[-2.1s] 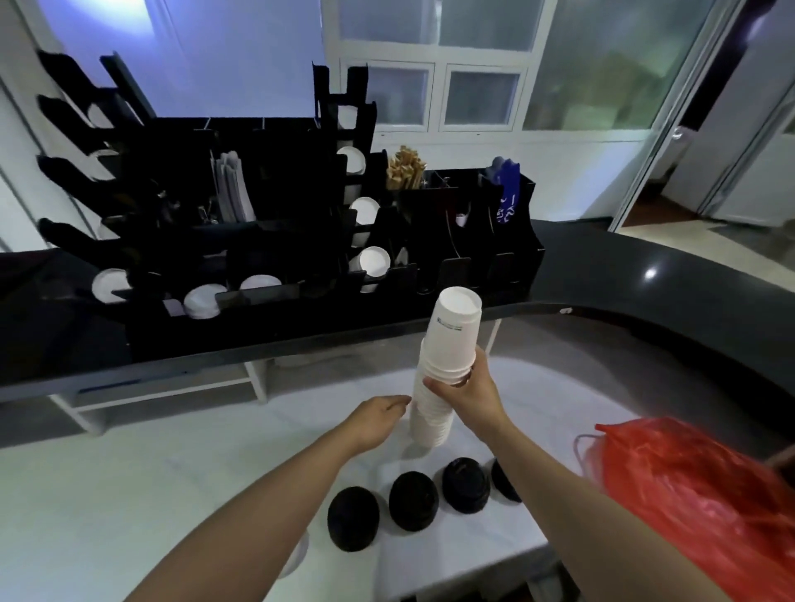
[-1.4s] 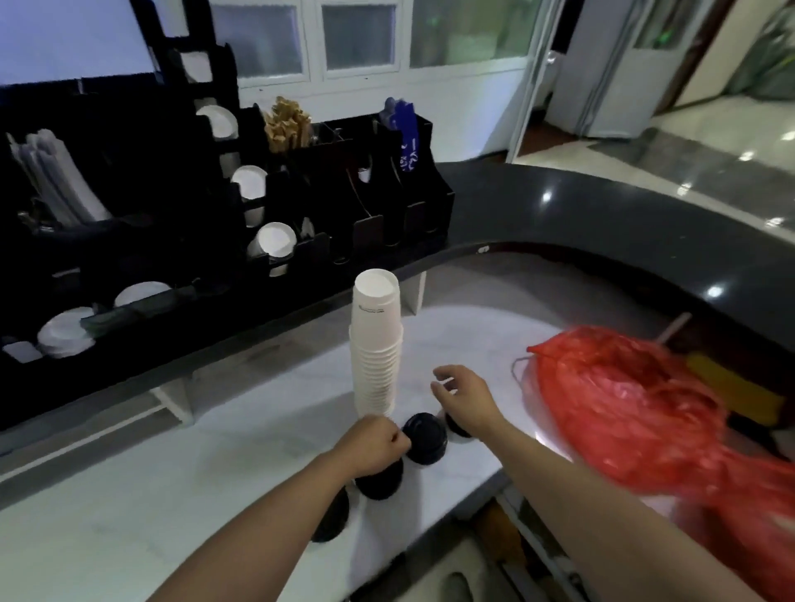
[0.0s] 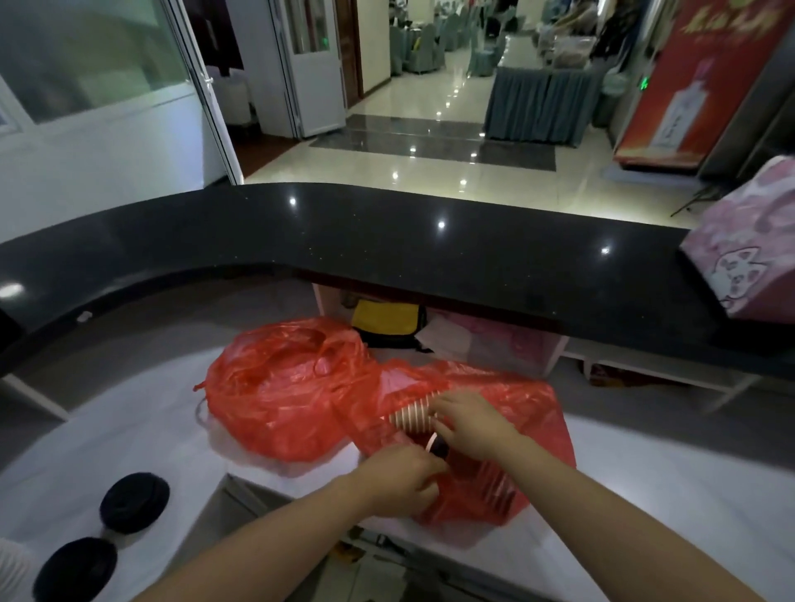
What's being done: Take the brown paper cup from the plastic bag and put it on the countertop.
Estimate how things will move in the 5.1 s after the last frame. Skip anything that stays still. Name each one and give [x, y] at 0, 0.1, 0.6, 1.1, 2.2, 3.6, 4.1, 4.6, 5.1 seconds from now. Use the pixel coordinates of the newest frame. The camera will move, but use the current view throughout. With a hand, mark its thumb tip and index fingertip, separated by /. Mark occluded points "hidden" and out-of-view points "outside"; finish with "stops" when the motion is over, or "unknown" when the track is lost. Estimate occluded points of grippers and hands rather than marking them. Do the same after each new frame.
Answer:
tall stack of tan paper cups: [419, 415] [419, 415] [419, 415] [419, 415] [432, 404] [410, 358] [341, 347] [265, 346] [81, 439]
red plastic bag: [466, 437] [468, 436] [447, 425] [446, 422] [457, 419] [451, 410] [400, 395] stops
left hand: [431, 482]/[430, 485] [420, 449]/[427, 452] [398, 411]/[397, 380] [388, 389]/[384, 398] [375, 399]/[378, 401] [365, 339]/[358, 334] [279, 332]/[277, 327] [194, 402]/[211, 398] [114, 548]/[76, 513]
right hand: [436, 420]/[435, 416] [440, 424]/[441, 423] [467, 414]/[461, 383] [461, 396]/[462, 379] [477, 380]/[476, 387] [490, 372]/[490, 384] [408, 371]/[407, 328] [275, 315]/[298, 304] [37, 434]/[76, 377]

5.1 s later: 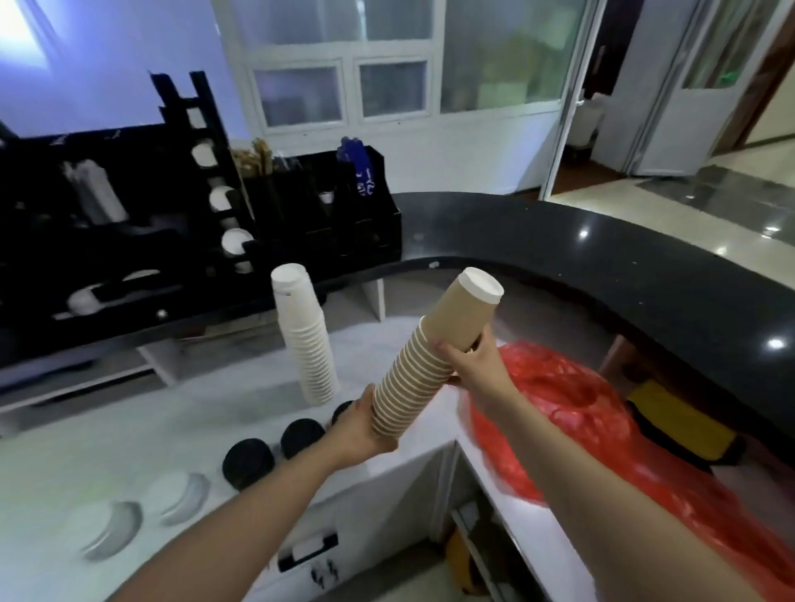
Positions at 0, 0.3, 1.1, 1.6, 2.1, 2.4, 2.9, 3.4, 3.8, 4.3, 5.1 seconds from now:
tall stack of tan paper cups: [430, 356] [289, 365] [228, 363] stops
short stack of ribbed brown paper cups: [642, 585] [642, 585] [642, 585] [642, 585] [642, 585] [642, 585] [642, 585] [642, 585] [642, 585] [619, 533] [687, 461]
red plastic bag: [708, 521] [708, 521] [708, 521] [708, 521] [708, 521] [708, 521] [708, 521] [760, 593] outside outside outside
left hand: [403, 439]/[391, 396] [299, 436]/[284, 396] [210, 402]/[217, 372] [234, 421]/[222, 445] [461, 457]/[443, 471] [603, 516]/[608, 522] [641, 554]/[677, 548] [666, 558]/[670, 561] [646, 537]/[642, 531] [575, 507]/[584, 506] [633, 452]/[649, 437]
right hand: [429, 342]/[453, 316] [258, 364]/[295, 313] [180, 367]/[221, 328] [288, 395]/[280, 399] [531, 461]/[543, 484] [720, 567]/outside [727, 577]/[717, 553] outside [697, 557]/[698, 556] [607, 503]/[620, 506] [674, 440]/[719, 426]

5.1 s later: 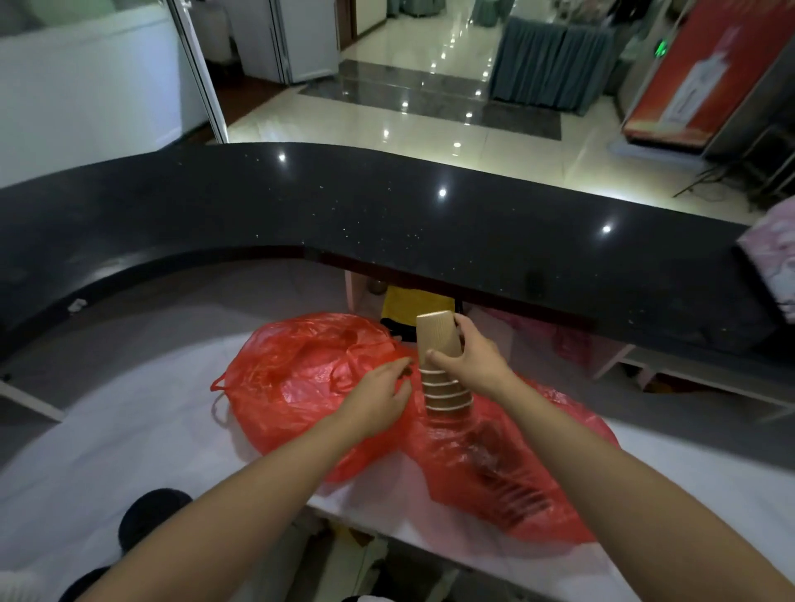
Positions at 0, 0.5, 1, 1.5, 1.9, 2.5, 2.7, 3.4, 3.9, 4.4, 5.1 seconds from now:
short stack of ribbed brown paper cups: [442, 366] [344, 360] outside outside outside outside stops
short stack of black paper cups: [501, 478] [501, 478] [501, 478] [501, 478] [501, 478] [501, 478] [501, 478] [501, 478] [501, 478] [486, 462] [459, 370]
red plastic bag: [509, 465] [470, 407] [470, 407] [470, 407] [470, 407] [470, 407] [470, 407] [470, 407] [496, 444] [510, 446] [504, 425]
left hand: [407, 381]/[411, 355] [362, 396]/[317, 338] outside outside outside outside outside [461, 491]/[456, 492] [515, 536]/[506, 488] [505, 541]/[517, 494] [485, 475]/[493, 450]
right hand: [426, 354]/[446, 316] [327, 351]/[350, 280] outside outside outside outside outside [505, 462]/[496, 457] [497, 414]/[497, 422] [467, 445]/[476, 412] [454, 365]/[463, 322]

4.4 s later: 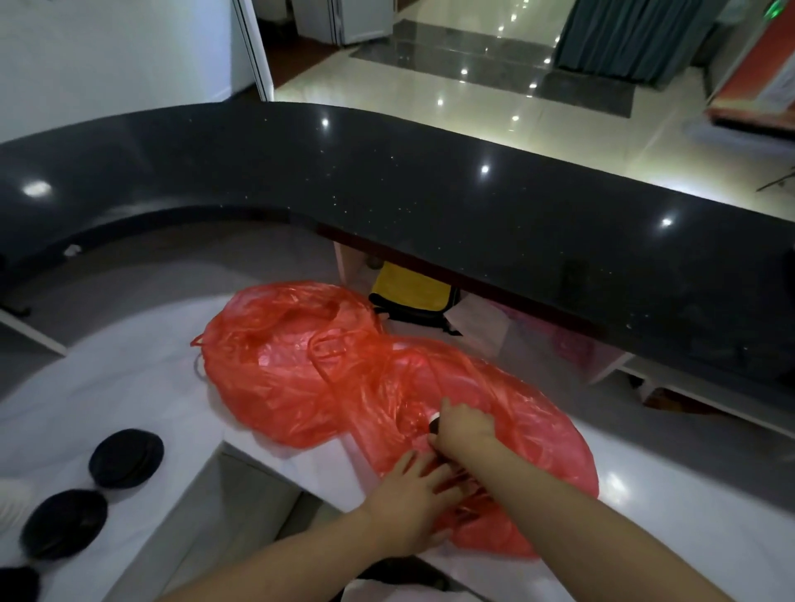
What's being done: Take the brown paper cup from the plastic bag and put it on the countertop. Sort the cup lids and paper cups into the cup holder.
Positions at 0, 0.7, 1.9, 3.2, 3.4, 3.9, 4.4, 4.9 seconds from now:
short stack of black paper cups: [450, 453] [421, 355] outside outside stops
red plastic bag: [484, 441] [468, 419] outside stops
left hand: [442, 537]/[468, 492] [431, 468]/[448, 444] outside outside outside outside [99, 535]/[81, 569] [138, 485]/[154, 484]
right hand: [429, 434]/[447, 401] [413, 351]/[431, 306] outside outside outside outside [202, 453]/[222, 458] [228, 435]/[248, 440]

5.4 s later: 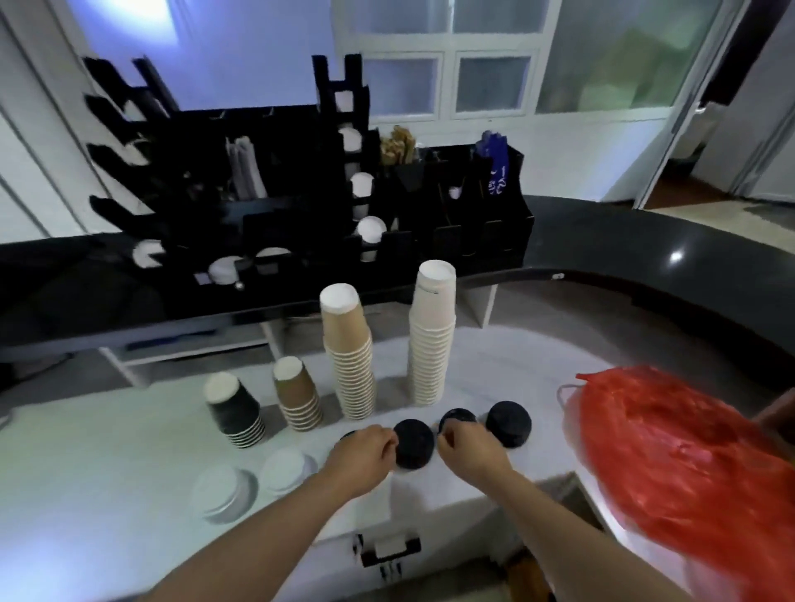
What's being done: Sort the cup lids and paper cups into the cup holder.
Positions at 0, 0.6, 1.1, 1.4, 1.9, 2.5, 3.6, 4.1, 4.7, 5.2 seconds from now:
stack of white cup lids: [221, 493] [221, 493] [216, 494] [211, 494] [181, 372] [217, 235] [220, 257] stops
stack of white cup lids: [287, 473] [287, 473] [287, 473] [287, 473] [287, 473] [287, 473] [287, 473] [287, 473] [287, 473] [247, 436]
left hand: [392, 442]/[394, 443] [197, 483]/[203, 473] [173, 511]/[193, 485] [157, 515]/[181, 482] [118, 399]/[141, 378] [151, 285]/[153, 242] [156, 285]/[162, 245] [184, 358]/[178, 374] [210, 482]/[210, 483] [205, 445]/[208, 440]
right hand: [442, 436]/[455, 450] [227, 476]/[234, 463] [206, 522]/[207, 479] [197, 523]/[201, 481] [162, 404]/[168, 357] [204, 259]/[202, 221] [219, 255]/[218, 253] [227, 324]/[227, 323] [259, 502]/[272, 451] [231, 463]/[246, 416]

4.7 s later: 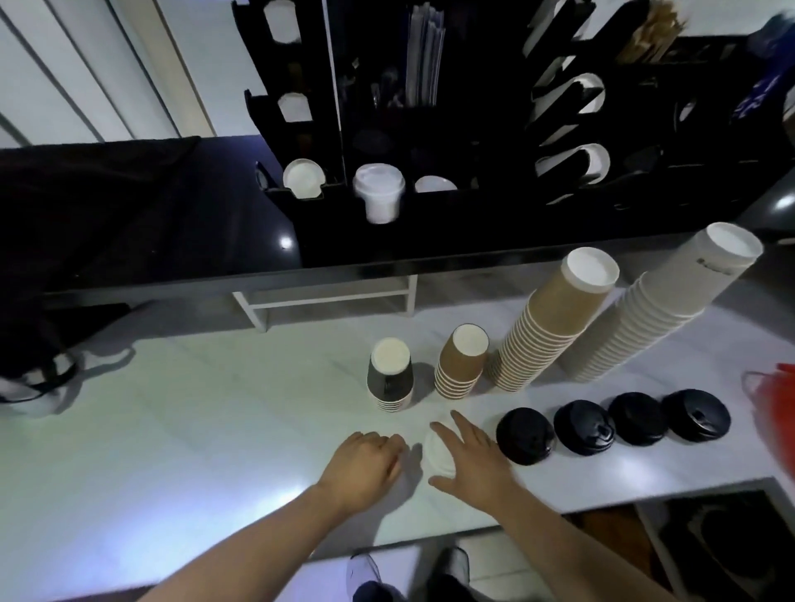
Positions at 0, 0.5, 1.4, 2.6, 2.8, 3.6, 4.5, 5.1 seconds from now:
stack of white cup lids: [442, 451] [433, 416] [447, 135] [439, 178] stops
stack of black cup lids: [524, 436] [524, 436] [524, 436] [524, 436] [524, 436] [516, 433] [475, 348] [504, 144]
left hand: [393, 461]/[389, 459] [395, 426]/[398, 421] [402, 217]/[402, 179] [435, 266]/[440, 259] [446, 327]/[475, 307] [467, 460]/[474, 442] [452, 325]/[452, 319] [444, 192]/[448, 191]
right hand: [432, 477]/[434, 421] [422, 446]/[430, 393] [436, 169]/[448, 120] [470, 185]/[466, 190] [500, 281]/[492, 278] [507, 456]/[510, 412] [464, 384]/[465, 330] [492, 170]/[507, 102]

